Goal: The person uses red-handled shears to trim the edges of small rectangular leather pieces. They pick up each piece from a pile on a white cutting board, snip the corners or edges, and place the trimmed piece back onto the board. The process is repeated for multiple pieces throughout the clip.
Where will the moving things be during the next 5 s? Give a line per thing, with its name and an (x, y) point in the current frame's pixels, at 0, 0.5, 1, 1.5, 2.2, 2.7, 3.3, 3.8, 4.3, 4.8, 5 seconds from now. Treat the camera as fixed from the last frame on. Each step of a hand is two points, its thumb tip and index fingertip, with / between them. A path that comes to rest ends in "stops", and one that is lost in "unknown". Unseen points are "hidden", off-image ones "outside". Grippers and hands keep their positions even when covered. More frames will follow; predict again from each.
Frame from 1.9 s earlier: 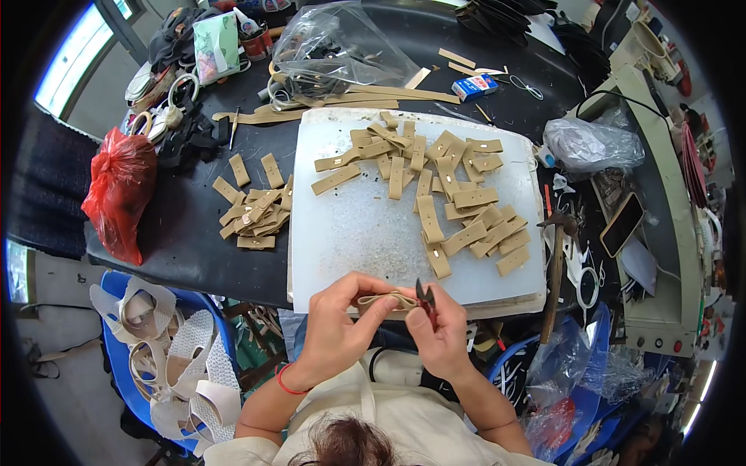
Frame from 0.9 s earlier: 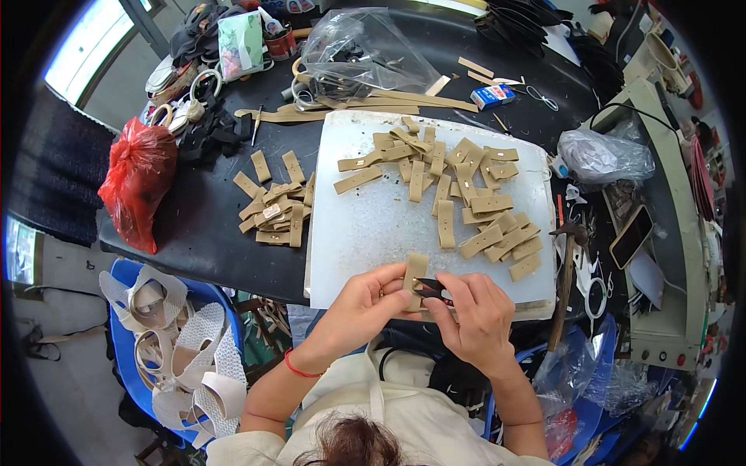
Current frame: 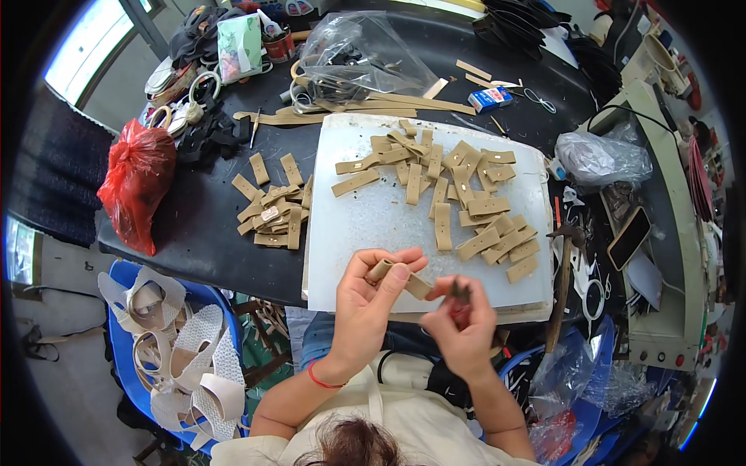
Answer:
red-handled shears: (459, 303) (450, 284) (438, 282) (446, 314) (525, 300) (497, 311) (456, 286) (466, 289) (469, 288) (475, 260) (473, 260)
tan leather loop: (399, 278) (422, 272) (424, 272) (430, 285) (456, 265) (474, 251) stops
tan leather loop: (356, 182) (356, 182) (356, 182) (356, 182) (356, 182) (356, 182) (353, 181) (421, 267) (430, 271) (432, 270) (430, 276)
small gold clasp: hidden hidden hidden (430, 288) (507, 289) (471, 300) (423, 288) (425, 282) (435, 285) (433, 276) (431, 278)
left hand: (400, 267)/(403, 259) (414, 283)/(422, 259) (413, 284)/(418, 261) (425, 304)/(430, 296) (490, 240)/(496, 217) (466, 297)/(468, 289) (342, 192)/(342, 181) (404, 280)/(413, 263) (413, 287)/(424, 269) (422, 288)/(424, 267) (429, 289)/(430, 267)
right hand: (422, 308)/(436, 284) (438, 291)/(459, 269) (428, 294)/(441, 284) (424, 306)/(437, 269) (482, 301)/(510, 272) (454, 306)/(477, 283) (427, 295)/(432, 282) (431, 289)/(438, 272) (438, 284)/(448, 274) (444, 277)/(447, 253) (444, 277)/(444, 260)

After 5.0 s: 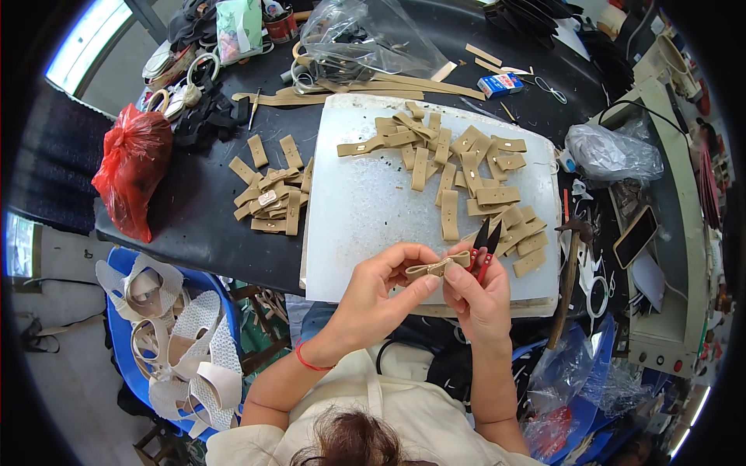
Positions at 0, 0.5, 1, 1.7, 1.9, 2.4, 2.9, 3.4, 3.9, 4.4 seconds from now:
red-handled shears: (483, 252) (484, 265) (479, 282) (462, 286) (467, 292) (458, 281) (494, 168) (447, 268) (442, 275) (520, 257)
tan leather loop: (437, 267) (434, 271) (428, 282) (411, 286) (412, 276) (392, 261) (297, 226) stops
tan leather loop: (472, 172) (472, 172) (472, 172) (472, 172) (472, 172) (472, 172) (475, 164) (410, 255) (411, 265) (388, 239)
left hand: (435, 281)/(436, 257) (423, 282)/(432, 256) (424, 290)/(427, 272) (415, 288)/(420, 275) (398, 282)/(411, 267) (367, 267)/(375, 252) (318, 206)/(314, 186) (406, 255)/(419, 245) (409, 273)/(412, 252) (386, 247)/(392, 220)
right hand: (451, 269)/(452, 251) (449, 272)/(452, 259) (441, 283)/(443, 273) (432, 284)/(428, 278) (431, 280)/(433, 267) (434, 275)/(438, 257) (481, 172)/(493, 151) (431, 281)/(450, 249) (428, 287)/(444, 268) (504, 258)/(519, 233)

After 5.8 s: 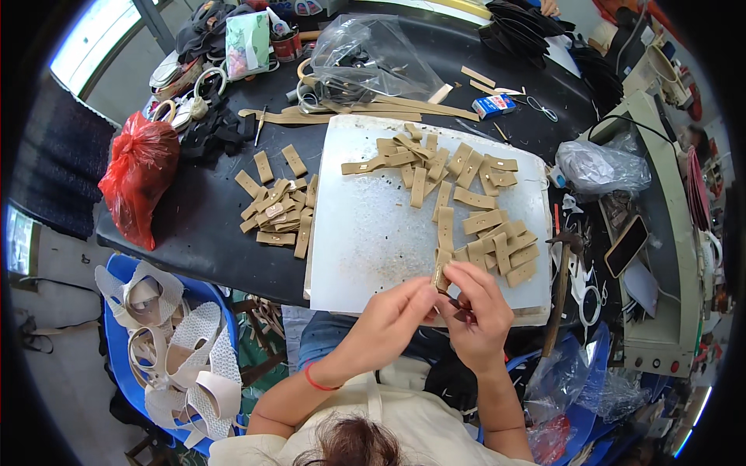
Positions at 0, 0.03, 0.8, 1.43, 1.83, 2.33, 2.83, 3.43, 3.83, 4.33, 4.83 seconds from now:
red-handled shears: (462, 305) (462, 305) (468, 297) (485, 291) (485, 285) (481, 262) (486, 266) (473, 281) (434, 284) (407, 295) (425, 291)
tan leather loop: (441, 273) (440, 273) (411, 244) stops
tan leather loop: (418, 186) (418, 186) (418, 185) (443, 265) (438, 275) (434, 276) (441, 280) (427, 285) (408, 282) (386, 289) (390, 294)
left hand: (434, 296)/(440, 293) (436, 303)/(439, 298) (412, 203)/(408, 190) (424, 277)/(435, 261) (416, 286)/(430, 271) (431, 292)/(433, 269) (423, 290)/(439, 281) (421, 297)/(423, 278) (404, 279)/(407, 269) (391, 290)/(393, 279) (386, 287)/(390, 275)
right hand: (437, 295)/(453, 265) (436, 295)/(451, 265) (438, 293)/(451, 278) (447, 288)/(454, 273) (450, 287)/(455, 279) (455, 276)/(453, 265) (456, 277)/(456, 257) (441, 282)/(438, 282) (418, 287)/(422, 273) (402, 300)/(409, 279) (407, 295)/(411, 278)

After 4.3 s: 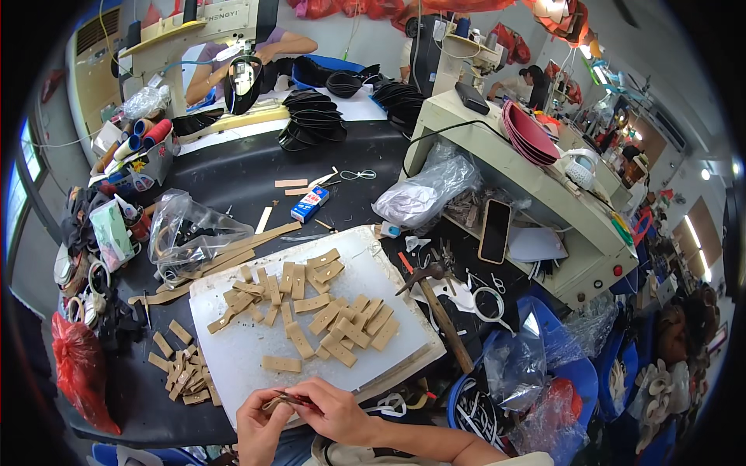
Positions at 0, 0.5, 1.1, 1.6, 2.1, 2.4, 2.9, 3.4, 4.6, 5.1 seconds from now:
red-handled shears: (297, 400) (311, 390) (346, 372) (332, 364) (328, 361) (342, 363) (320, 378) (323, 389) (321, 378) (342, 375)
tan leather loop: (277, 403) (285, 405) (295, 390) (233, 373) (187, 356) stops
tan leather loop: (325, 316) (325, 316) (325, 316) (325, 316) (308, 336) (304, 380) (295, 384) (294, 392) (293, 381) (300, 384)
left hand: (285, 402)/(284, 392) (281, 401)/(281, 390) (279, 390)/(289, 379) (225, 384)/(224, 375) (275, 380)/(275, 360) (306, 388)/(304, 366) (294, 388)/(298, 370) (295, 395)/(295, 378) (288, 392)/(288, 371) (300, 399)/(297, 379)
right hand: (298, 405)/(291, 389) (299, 399)/(296, 386) (323, 382)/(318, 371) (327, 368)/(314, 353) (335, 357)/(315, 338) (323, 369)/(322, 350) (316, 387)/(320, 364) (315, 397)/(322, 380) (322, 384)/(323, 370) (314, 379)/(321, 360)

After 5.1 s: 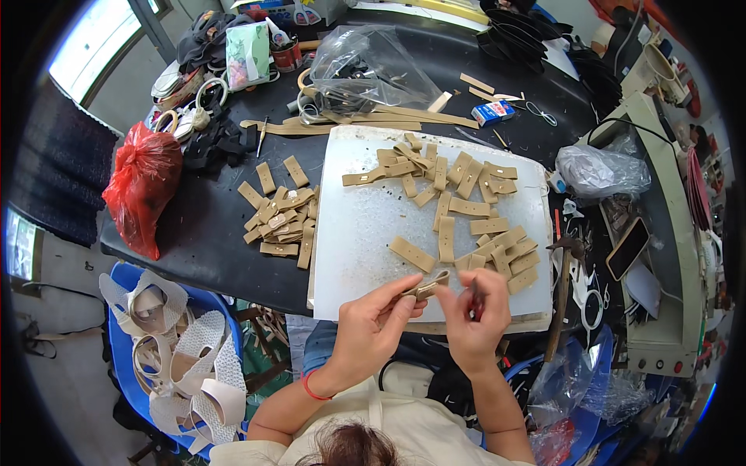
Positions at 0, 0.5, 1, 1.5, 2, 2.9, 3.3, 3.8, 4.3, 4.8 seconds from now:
red-handled shears: (476, 301) (462, 315) (488, 297) (474, 303) (479, 298) (490, 286) (483, 277) (476, 307) (456, 292) (461, 304)
tan leather loop: (427, 288) (446, 288) (399, 269) stops
tan leather loop: hidden hidden (426, 189) (436, 262) (444, 281) (444, 293) (440, 288) (430, 304) (430, 296) (412, 293)
small gold clasp: hidden (445, 298) (461, 288) (436, 301) (443, 297) (445, 296) (440, 292) hidden hidden hidden
left hand: (411, 303)/(419, 279) (416, 296)/(429, 280) (421, 202)/(420, 191) (414, 266)/(417, 261) (421, 291)/(432, 279) (440, 311)/(440, 286) (433, 297)/(441, 284) (421, 305)/(430, 293) (418, 307)/(425, 286) (412, 303)/(415, 282)
right hand: (442, 289)/(463, 273) (440, 307)/(457, 282) (463, 294)/(468, 283) (445, 306)/(449, 294) (450, 297)/(456, 283) (453, 298)/(451, 281) (455, 287)/(450, 274) (443, 315)/(452, 289) (427, 296)/(430, 290) (430, 301)/(430, 291)

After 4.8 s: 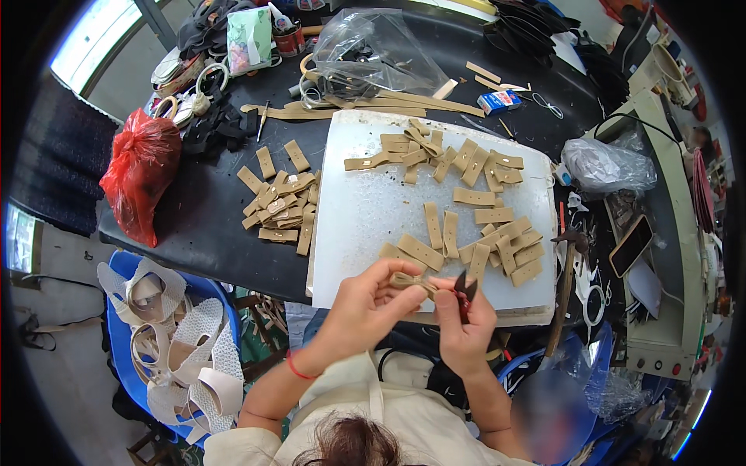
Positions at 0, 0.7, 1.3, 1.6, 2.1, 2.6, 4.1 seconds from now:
red-handled shears: (464, 296) (436, 266) (504, 237) (501, 179) (465, 276) (437, 282) (436, 287)
tan leather loop: (414, 283) (265, 208) hidden hidden hidden hidden hidden
tan leather loop: (434, 226) (434, 226) (434, 226) (419, 229) (379, 231) stops
tan leather loop: (508, 176) (508, 176) (508, 176) (507, 176) (432, 254) (418, 282) (424, 278)
left hand: (414, 294)/(418, 273) (272, 211)/(269, 203) (372, 190)/(391, 177) (387, 239)/(404, 229) (423, 259)/(433, 237) (412, 275)/(433, 266) (410, 285)/(419, 264)
right hand: (433, 292)/(432, 282) (422, 267)/(434, 234) (486, 237)/(493, 213) (512, 185)/(508, 170) (444, 275)/(450, 253) (442, 291)/(450, 269) (431, 294)/(440, 279)

